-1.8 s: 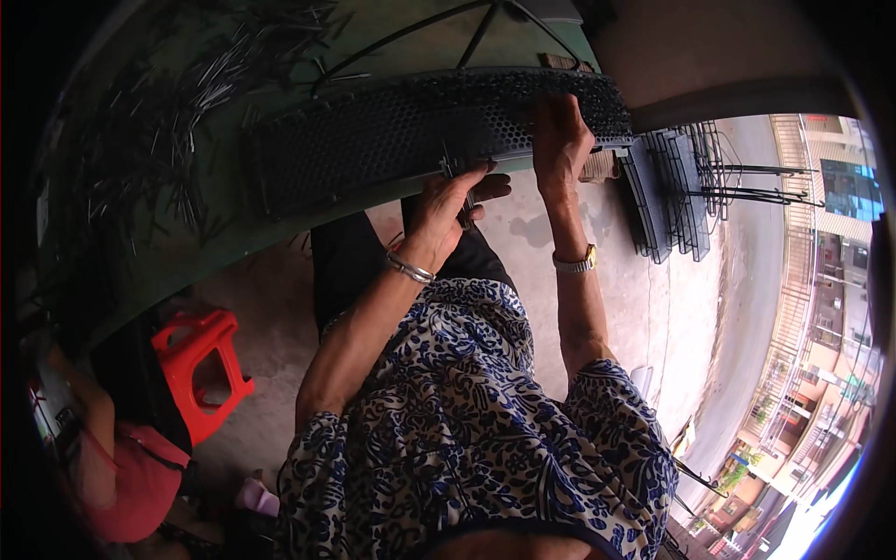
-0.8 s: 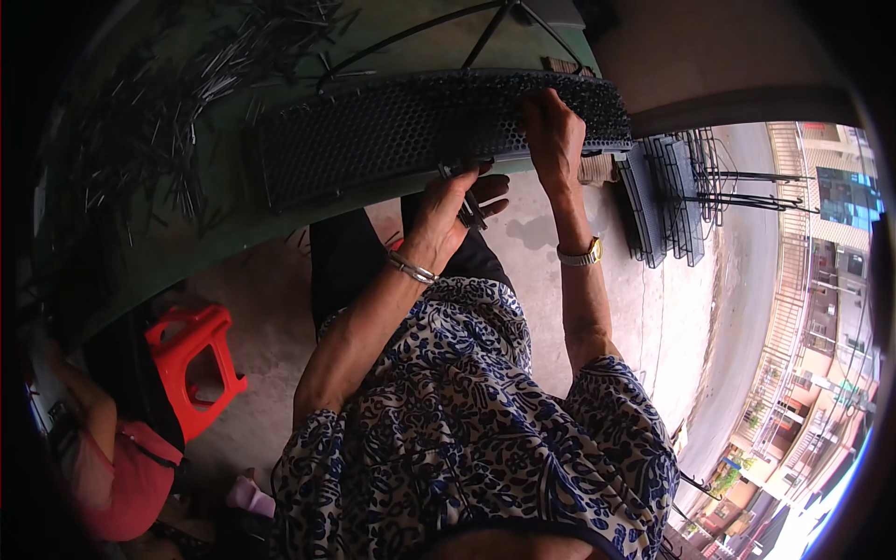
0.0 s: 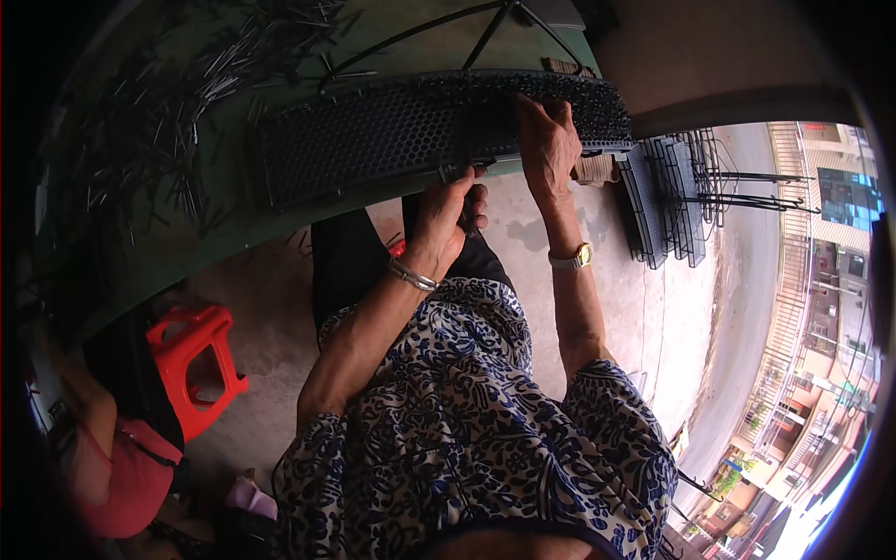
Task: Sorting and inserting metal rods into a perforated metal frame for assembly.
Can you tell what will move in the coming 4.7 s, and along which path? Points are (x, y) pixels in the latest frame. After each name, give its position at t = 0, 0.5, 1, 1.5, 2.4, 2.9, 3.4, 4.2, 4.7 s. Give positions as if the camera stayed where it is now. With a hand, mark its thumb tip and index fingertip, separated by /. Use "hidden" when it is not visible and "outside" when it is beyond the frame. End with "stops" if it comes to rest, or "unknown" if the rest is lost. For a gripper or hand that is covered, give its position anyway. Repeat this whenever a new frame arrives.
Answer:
bundle of thin dark metal rods: (461, 196) (433, 201) (297, 214) (238, 213) (266, 199) (481, 196) (491, 196) (482, 195) (480, 200)
left hand: (471, 166)/(483, 174) (450, 168)/(464, 177) (304, 181)/(321, 181) (243, 180)/(255, 179) (274, 171)/(289, 175) (512, 188)/(516, 193) (524, 194)/(521, 196) (496, 164)/(510, 168) (494, 172)/(505, 176)
right hand: (524, 109)/(523, 98) (519, 107)/(521, 97) (528, 102)/(529, 97) (528, 113)/(531, 110) (545, 141)/(520, 158) (525, 181)/(514, 177) (530, 183)/(522, 184) (593, 135)/(592, 133) (568, 125)/(566, 122)

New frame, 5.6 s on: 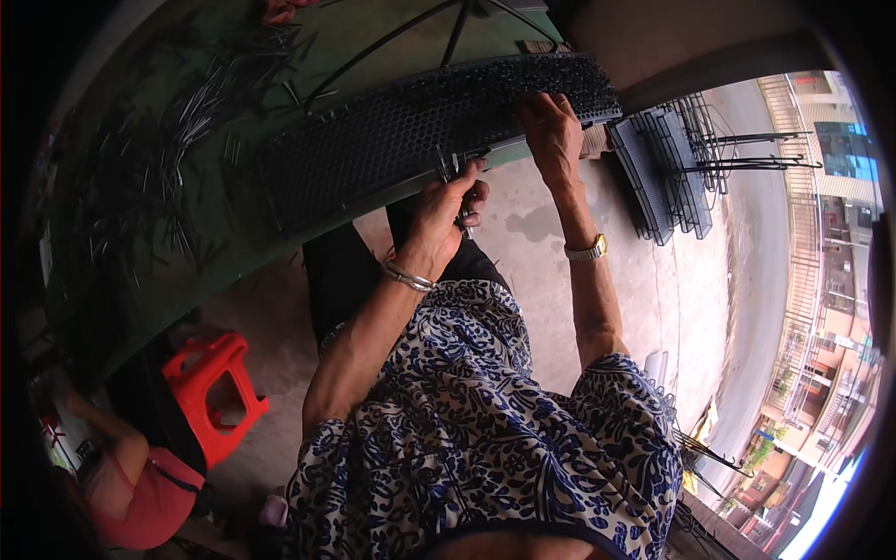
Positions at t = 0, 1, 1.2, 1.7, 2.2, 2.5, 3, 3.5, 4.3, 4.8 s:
bundle of thin dark metal rods: (456, 186) (456, 189) (458, 186) (456, 186) (457, 187) (463, 188) (478, 194) (465, 194) (463, 197) (454, 188)
left hand: (473, 163)/(484, 168) (478, 163)/(490, 168) (480, 163)/(491, 168) (480, 165)/(489, 168) (484, 165)/(493, 169) (493, 174)/(497, 174) (511, 191)/(508, 187) (477, 157)/(489, 164) (471, 157)/(482, 156) (470, 159)/(480, 165)
right hand: (523, 106)/(526, 102) (523, 105)/(526, 100) (522, 104)/(524, 99) (523, 106)/(524, 96) (523, 115)/(530, 102) (508, 165)/(501, 162) (515, 178)/(507, 180) (542, 101)/(543, 99) (515, 90)/(518, 87) (501, 94)/(503, 92)

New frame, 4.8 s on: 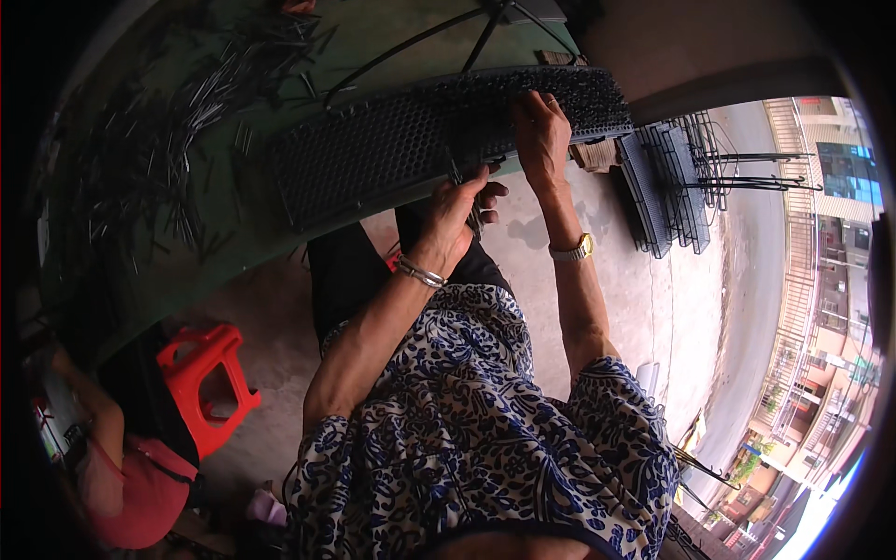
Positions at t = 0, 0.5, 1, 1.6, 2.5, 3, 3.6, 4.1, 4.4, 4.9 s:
bundle of thin dark metal rods: (466, 193) (468, 193) (466, 190) (465, 185) (470, 199) (472, 187) (479, 189) (478, 188) (485, 188) (489, 187)
left hand: (484, 165)/(493, 172) (491, 168)/(501, 172) (490, 168)/(501, 173) (493, 172)/(502, 177) (484, 162)/(495, 167) (489, 165)/(502, 174) (502, 177)/(511, 185) (506, 178)/(512, 186) (512, 182)/(517, 189) (514, 183)/(520, 194)
right hand: (517, 103)/(519, 101) (519, 106)/(520, 99) (521, 111)/(520, 103) (505, 151)/(503, 147) (552, 118)/(555, 114) (535, 120)/(537, 117) (530, 119)/(530, 104) (538, 126)/(540, 111) (532, 162)/(525, 163) (557, 119)/(557, 117)

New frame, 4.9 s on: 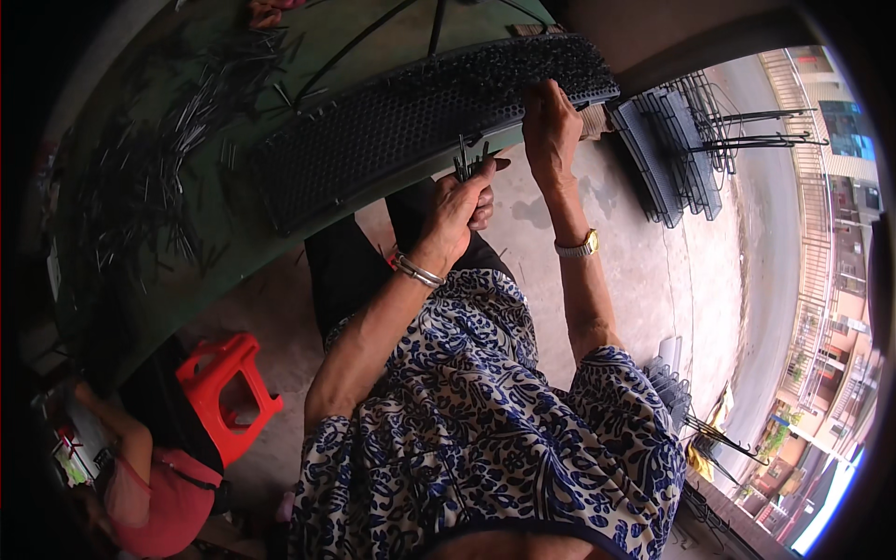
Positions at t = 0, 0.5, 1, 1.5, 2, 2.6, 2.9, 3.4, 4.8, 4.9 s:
bundle of thin dark metal rods: (470, 168) (479, 171) (485, 175) (490, 180) (482, 172) (487, 176) (483, 182) (480, 177) (451, 173) (455, 167)
left hand: (494, 161)/(505, 171) (503, 168)/(511, 175) (508, 177)/(514, 188) (514, 182)/(522, 193) (506, 167)/(519, 178) (510, 175)/(519, 184) (509, 176)/(521, 179) (502, 167)/(516, 171) (472, 147)/(494, 167) (471, 148)/(491, 166)
right hand: (534, 90)/(533, 88) (529, 86)/(528, 81) (514, 103)/(519, 94) (552, 107)/(553, 108) (529, 106)/(531, 106) (524, 129)/(526, 134) (545, 125)/(543, 125) (527, 103)/(527, 96) (526, 123)/(523, 121) (531, 101)/(528, 99)

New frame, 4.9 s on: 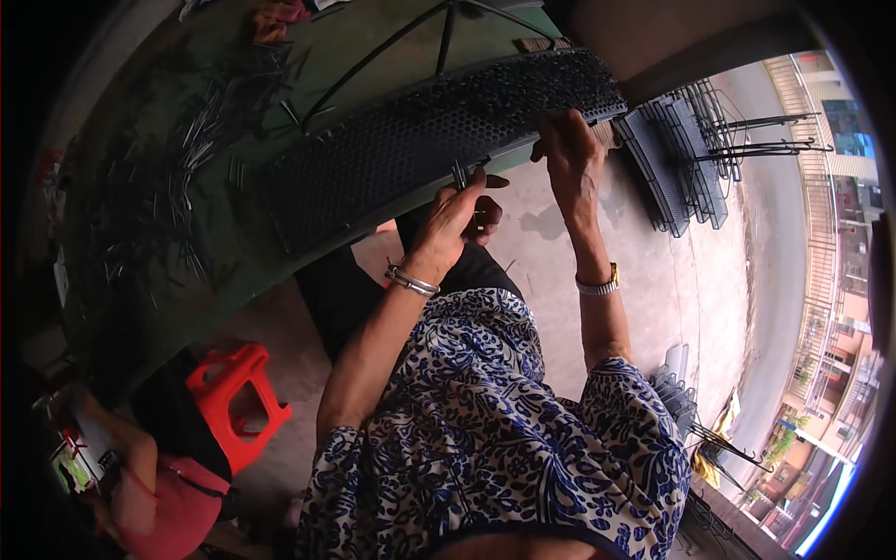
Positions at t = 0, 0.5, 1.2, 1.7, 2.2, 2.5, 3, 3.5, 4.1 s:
bundle of thin dark metal rods: (465, 188) (465, 198) (451, 189) (452, 192) (450, 191) (451, 191) (441, 190) (443, 193) (447, 203)
left hand: (480, 170)/(500, 186) (480, 178)/(489, 181) (466, 171)/(479, 185) (465, 175)/(481, 180) (468, 177)/(474, 187) (462, 173)/(474, 182) (460, 171)/(471, 178) (474, 179)/(479, 179) (455, 175)/(470, 180)
right hand: (540, 122)/(537, 119) (500, 98)/(505, 90) (499, 91)/(502, 86) (500, 91)/(503, 88) (501, 92)/(501, 90) (492, 100)/(489, 95) (488, 102)/(488, 95) (484, 165)/(480, 164) (518, 108)/(520, 105)

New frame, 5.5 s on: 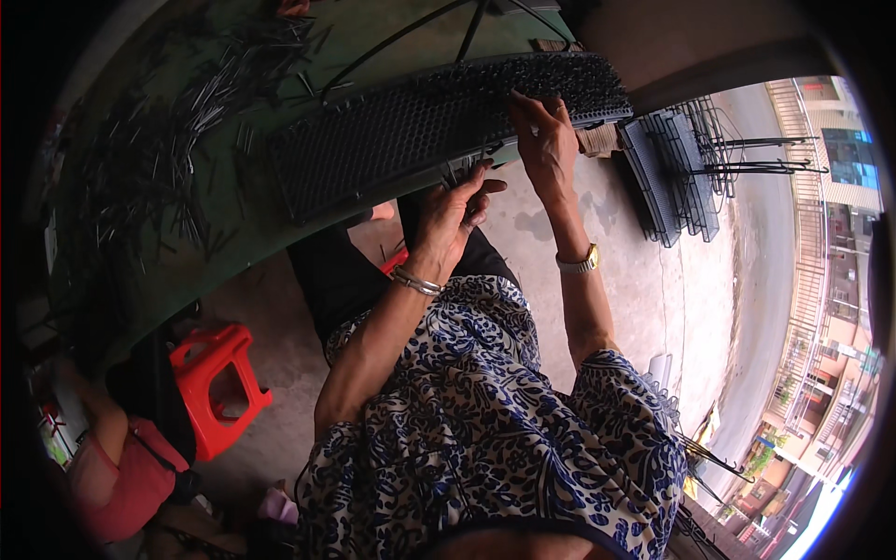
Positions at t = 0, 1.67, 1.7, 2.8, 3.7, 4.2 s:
bundle of thin dark metal rods: (463, 179) (475, 180) (477, 180) (485, 184) (479, 181) (476, 179)
left hand: (481, 168)/(488, 167) (492, 171)/(500, 175) (495, 172)/(503, 175) (504, 176)/(515, 187) (492, 172)/(501, 175) (493, 169)/(499, 177)
right hand: (517, 110)/(519, 96) (554, 114)/(553, 113) (552, 110)/(552, 110) (543, 115)/(543, 115) (557, 112)/(559, 111) (507, 152)/(505, 142)

